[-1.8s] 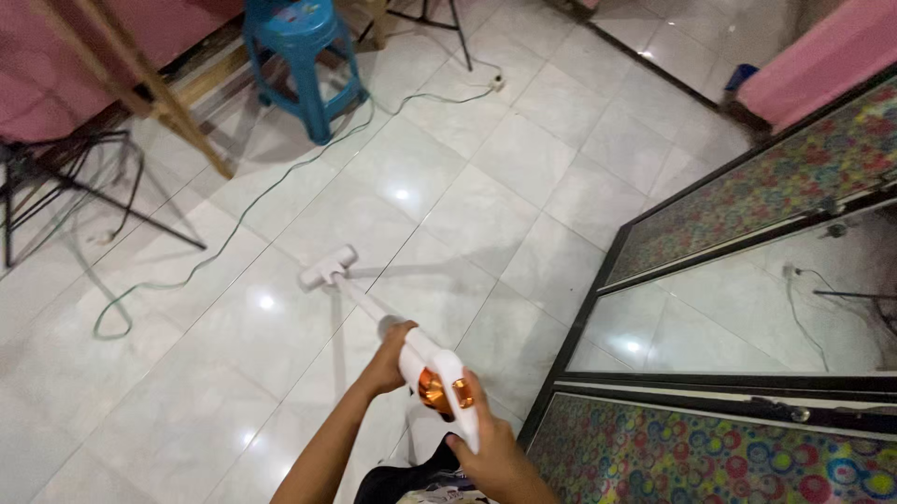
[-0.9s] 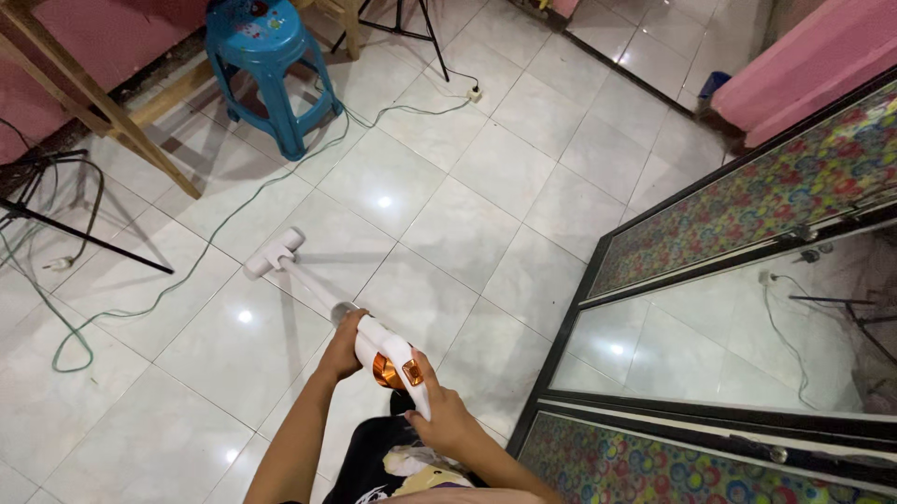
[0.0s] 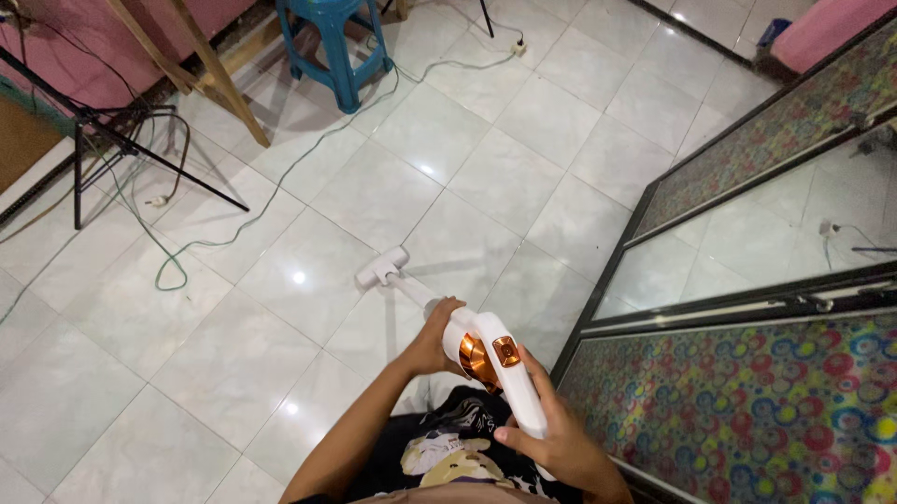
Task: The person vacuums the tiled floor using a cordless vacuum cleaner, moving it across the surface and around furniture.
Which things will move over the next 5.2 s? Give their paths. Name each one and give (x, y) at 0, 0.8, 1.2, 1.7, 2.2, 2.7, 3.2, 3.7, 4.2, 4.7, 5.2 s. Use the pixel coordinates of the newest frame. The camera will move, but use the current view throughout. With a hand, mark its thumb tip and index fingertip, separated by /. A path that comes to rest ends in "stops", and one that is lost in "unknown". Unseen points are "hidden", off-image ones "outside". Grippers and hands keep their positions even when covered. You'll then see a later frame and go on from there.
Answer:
white and copper cordless stick vacuum: (460, 332) (448, 236) (441, 190) (447, 204) (485, 298) (492, 343) (492, 273) (518, 206) (526, 215) (506, 301) (480, 318)
left hand: (468, 380)/(463, 304) (451, 280)/(451, 226) (448, 232)/(440, 182) (453, 250)/(443, 195) (488, 346)/(487, 273) (484, 382)/(504, 310) (487, 312)/(502, 265) (509, 248)/(519, 198) (516, 261)/(520, 204) (511, 348)/(492, 278) (485, 365)/(476, 294)
right hand: (493, 429)/(518, 346) (484, 302)/(503, 245) (476, 231)/(492, 190) (482, 245)/(499, 196) (523, 365)/(551, 303) (511, 434)/(563, 368) (513, 351)/(544, 306) (551, 255)/(577, 215) (566, 266)/(586, 224) (576, 366)/(576, 298) (529, 393)/(546, 325)

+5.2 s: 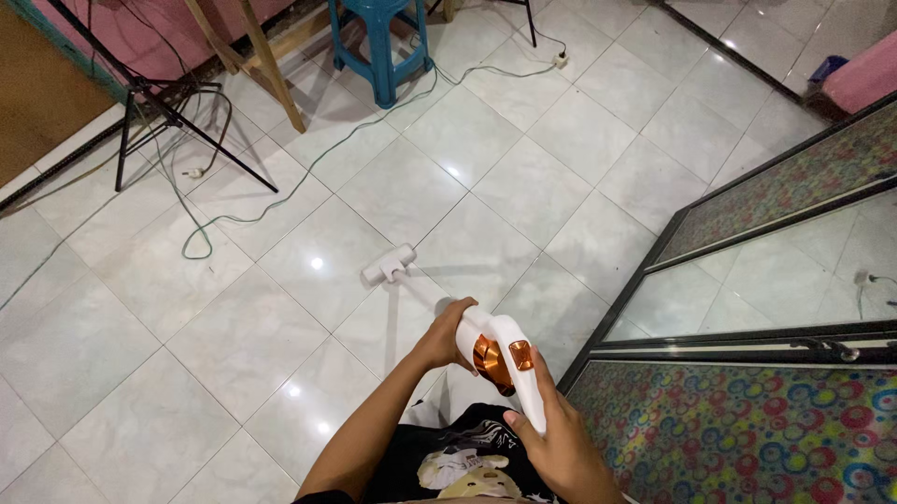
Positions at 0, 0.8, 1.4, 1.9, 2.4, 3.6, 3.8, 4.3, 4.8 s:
white and copper cordless stick vacuum: (472, 329) (476, 210) (476, 199) (498, 285) (468, 326) (458, 194) (463, 203) (467, 275) (373, 391)
left hand: (474, 376)/(474, 304) (477, 251)/(478, 198) (475, 244)/(476, 189) (491, 331)/(505, 264) (464, 368)/(482, 302) (460, 235)/(458, 183) (463, 248)/(462, 194) (484, 323)/(456, 258) (415, 408)/(373, 366)
right hand: (506, 410)/(533, 344) (506, 260)/(529, 215) (505, 246)/(531, 191) (528, 357)/(565, 292) (481, 427)/(524, 357) (494, 242)/(509, 192) (500, 253)/(517, 199) (531, 326)/(527, 255) (449, 476)/(418, 379)

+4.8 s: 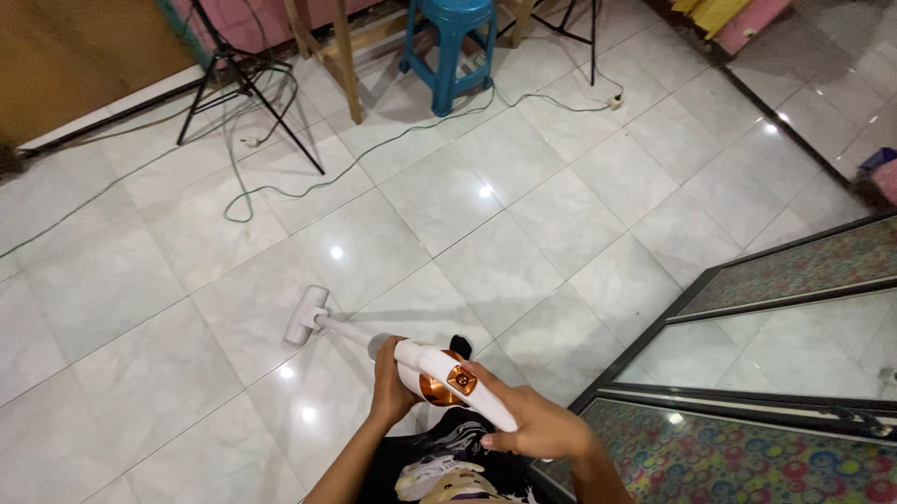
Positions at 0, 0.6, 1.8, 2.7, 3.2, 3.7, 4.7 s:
white and copper cordless stick vacuum: (411, 361) (423, 355) (582, 262) (543, 173) (535, 180) (556, 287) (441, 367)
left hand: (439, 389)/(407, 341) (445, 392)/(411, 327) (568, 309)/(553, 249) (523, 209)/(528, 171) (523, 210)/(529, 174) (531, 311)/(547, 268) (432, 380)/(438, 324)
right hand: (479, 447)/(464, 354) (491, 432)/(486, 350) (638, 317)/(662, 279) (580, 193)/(601, 169) (561, 212)/(590, 183) (600, 346)/(640, 310) (490, 472)/(510, 411)

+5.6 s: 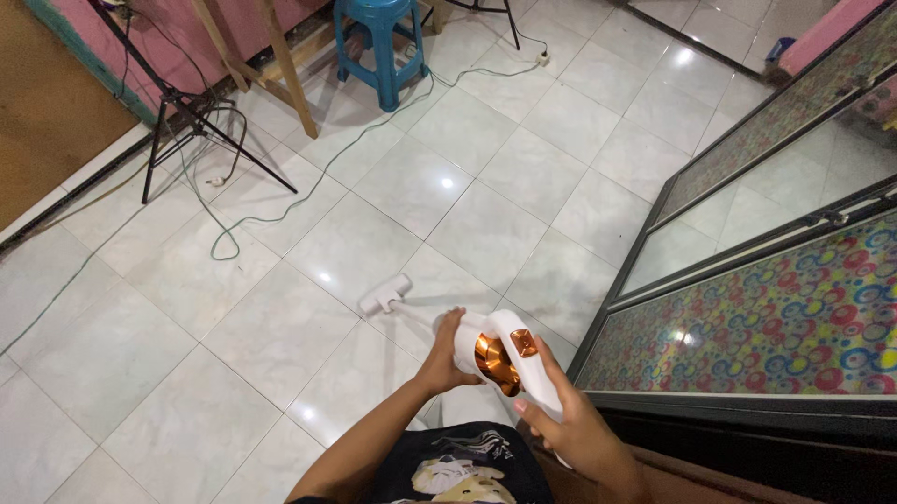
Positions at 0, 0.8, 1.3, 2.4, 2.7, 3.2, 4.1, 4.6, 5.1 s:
white and copper cordless stick vacuum: (469, 339) (549, 244) (582, 214) (587, 173) (610, 155) (631, 111) (634, 68) (608, 87) (575, 123)
left hand: (481, 382)/(461, 307) (539, 290)/(540, 234) (568, 262)/(564, 206) (572, 205)/(584, 174) (587, 191)/(603, 159) (612, 143)/(625, 116) (612, 116)/(613, 84) (593, 137)/(590, 105) (566, 170)/(560, 136)
right hand: (515, 404)/(539, 345) (584, 295)/(613, 244) (633, 238)/(656, 189) (619, 210)/(648, 179) (648, 171)/(679, 149) (666, 130)/(693, 102) (686, 62)/(697, 32) (668, 81)/(671, 56) (630, 117)/(625, 98)

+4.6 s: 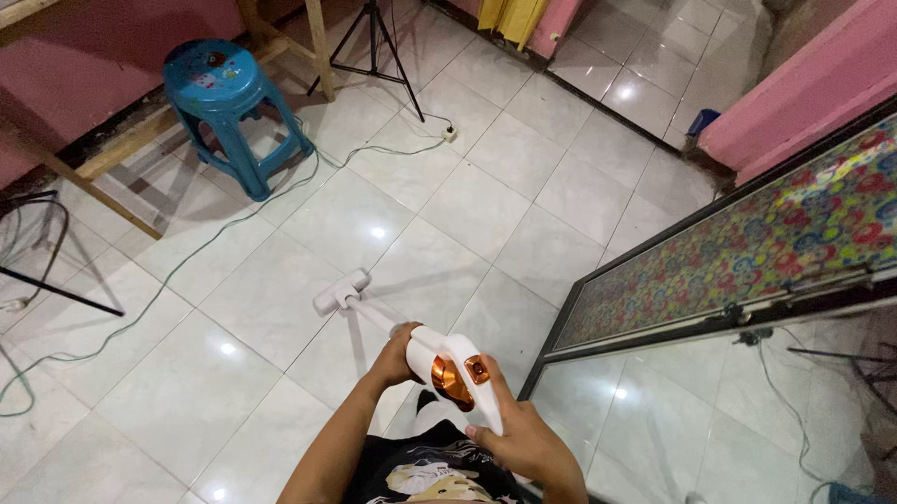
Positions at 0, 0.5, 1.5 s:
white and copper cordless stick vacuum: (425, 351) (343, 468) (331, 306)
left hand: (428, 384)/(426, 329) (365, 484)/(360, 419) (346, 332)/(337, 287)
right hand: (471, 433)/(489, 356) outside/(388, 490) (365, 364)/(378, 300)

